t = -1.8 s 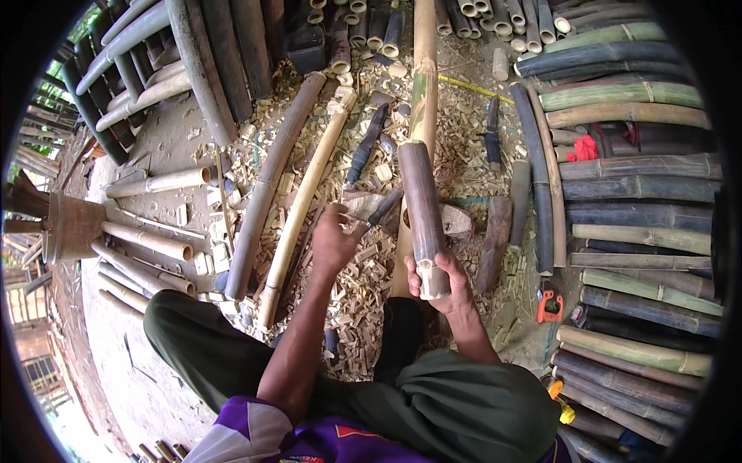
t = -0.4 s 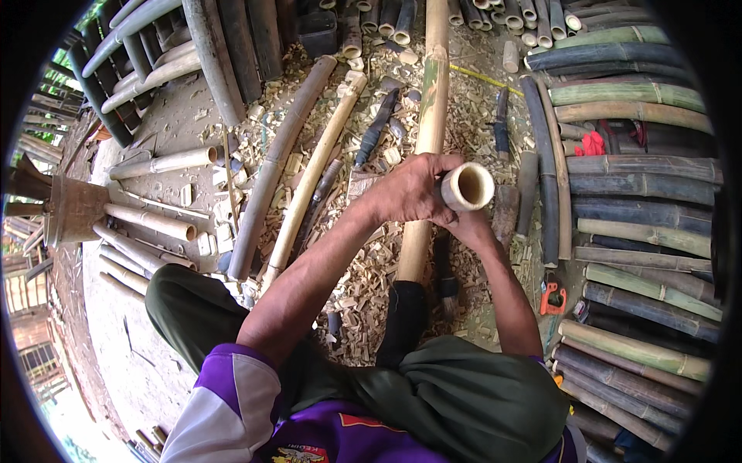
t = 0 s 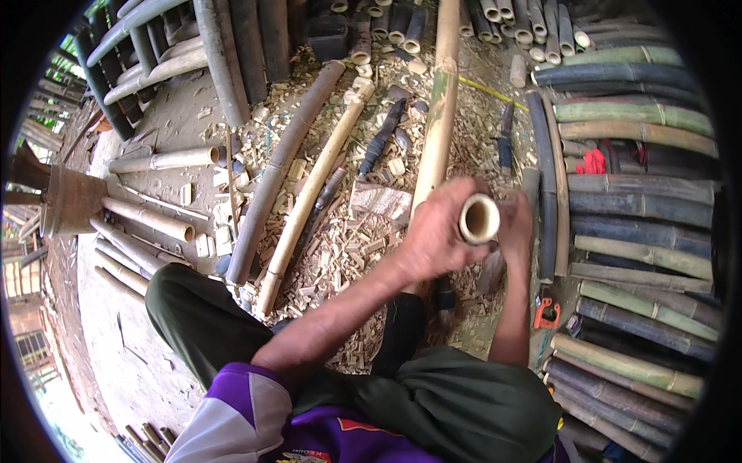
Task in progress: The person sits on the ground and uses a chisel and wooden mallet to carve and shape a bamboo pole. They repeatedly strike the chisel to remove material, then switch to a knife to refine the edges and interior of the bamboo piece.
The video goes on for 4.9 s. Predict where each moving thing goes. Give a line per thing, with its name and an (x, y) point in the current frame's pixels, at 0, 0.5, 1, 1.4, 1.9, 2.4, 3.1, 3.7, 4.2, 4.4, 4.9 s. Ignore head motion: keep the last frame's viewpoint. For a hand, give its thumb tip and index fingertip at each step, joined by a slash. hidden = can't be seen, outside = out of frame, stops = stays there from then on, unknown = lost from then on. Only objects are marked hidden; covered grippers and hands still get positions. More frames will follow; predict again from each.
short dark bamboo tube: (470, 220) (464, 228) (458, 226) (464, 225) (445, 227) (412, 216) (409, 209) (428, 216) stops
wooden club mallet: (493, 270) (514, 220) (570, 259) (592, 259) (488, 204) (528, 205) (465, 172) (491, 230) stops
curved carving knife: (444, 299) (444, 299) (444, 299) (444, 299) (444, 299) (444, 299) (444, 299) (444, 299) (456, 273) (455, 258) (443, 258)
left hand: (483, 246)/(486, 201) (499, 252)/(498, 217) (488, 246)/(488, 212) (494, 251)/(495, 216) (471, 249)/(475, 217) (421, 231)/(419, 195) (427, 231)/(420, 195) (437, 235)/(431, 199) (423, 233)/(410, 190) (425, 236)/(408, 191) (424, 239)/(406, 194)
right hand: (495, 207)/(509, 189) (493, 260)/(518, 249) (522, 309)/(554, 268) (513, 312)/(565, 251) (490, 282)/(526, 208) (494, 266)/(534, 198) (469, 226)/(478, 151) (446, 267)/(461, 249) (453, 269)/(451, 262) (450, 239)/(448, 241) (438, 247)/(438, 250)

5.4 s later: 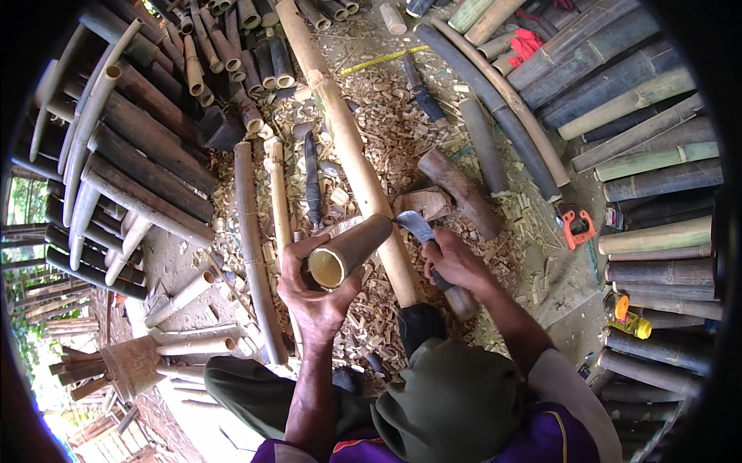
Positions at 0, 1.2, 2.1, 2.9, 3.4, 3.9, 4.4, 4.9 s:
short dark bamboo tube: (351, 248) (353, 240) (344, 257) (276, 272) (285, 263) (254, 259) (264, 253) (259, 256)
curved carving knife: (436, 259) (411, 163) (456, 258) (439, 268) stops
long pale bamboo pole with holes: (349, 148) (349, 148) (349, 148) (338, 144) (347, 130) (355, 136) (356, 192) (354, 199)
left hand: (362, 270)/(326, 240) (397, 269)/(346, 250) (388, 285)/(366, 259) (255, 215)/(223, 211) (321, 270)/(334, 246) (280, 239)/(258, 230) (289, 238)/(260, 221) (317, 230)/(308, 222)
right hand: (424, 245)/(425, 253) (423, 199)/(432, 192) (461, 270)/(463, 245) (400, 282)/(420, 260) (398, 256)/(426, 223) (407, 254)/(428, 227) (431, 370)/(452, 347) (440, 390)/(455, 373)

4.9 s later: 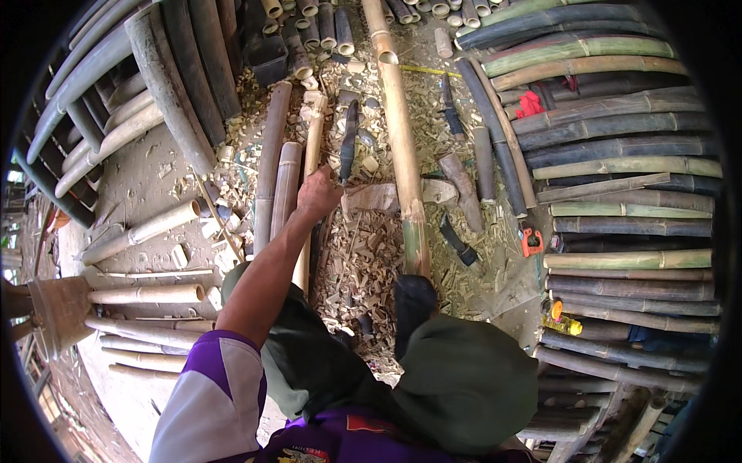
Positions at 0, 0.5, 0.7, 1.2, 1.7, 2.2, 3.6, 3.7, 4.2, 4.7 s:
wooden club mallet: (464, 191) (464, 191) (461, 189) (482, 182) (464, 211) (486, 190) (449, 276) (440, 231) (455, 291) (431, 263)
long chisel blade with black wrapped handle: (349, 141) (345, 138) (336, 147) (382, 208) (382, 209) (378, 212) (386, 238) (383, 236) (382, 234) (378, 231)
left hand: (339, 188)/(330, 179) (346, 165)/(328, 151) (336, 153)/(321, 159) (372, 213)/(345, 223) (375, 215)/(347, 220) (369, 220)/(342, 228) (353, 243)/(351, 242) (350, 243)/(348, 240) (349, 242)/(346, 236) (346, 240)/(342, 236)
right hand: (417, 360)/(427, 347) (465, 296)/(470, 287) (470, 217)/(483, 207) (483, 206)/(480, 202) (477, 240)/(481, 214) (493, 223)/(488, 208) (465, 243)/(459, 223) (467, 222)/(457, 203) (451, 254)/(447, 246) (451, 238)/(452, 229)

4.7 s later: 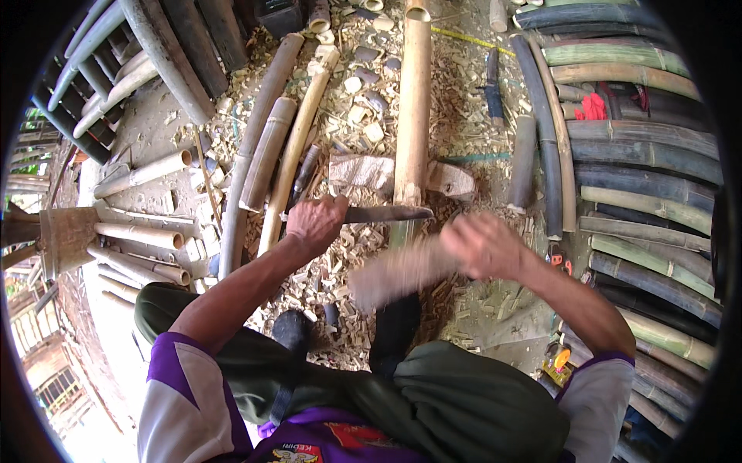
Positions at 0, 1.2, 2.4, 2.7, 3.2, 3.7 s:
wooden club mallet: (408, 271) (513, 201) (525, 205) (507, 212) (455, 201) (409, 317)
long chisel blade with black wrapped handle: (365, 214) (384, 188) (379, 195) (365, 239) (369, 221) (367, 218)
left hand: (333, 216)/(330, 210) (377, 195)/(343, 200) (376, 206)/(343, 207) (352, 234)/(336, 227) (348, 223)/(341, 215) (341, 215)/(335, 214)
right hand: (456, 244)/(458, 234) (507, 249)/(509, 225) (481, 261)/(487, 246) (504, 258)/(498, 244) (457, 254)/(474, 225) (460, 253)/(454, 249)

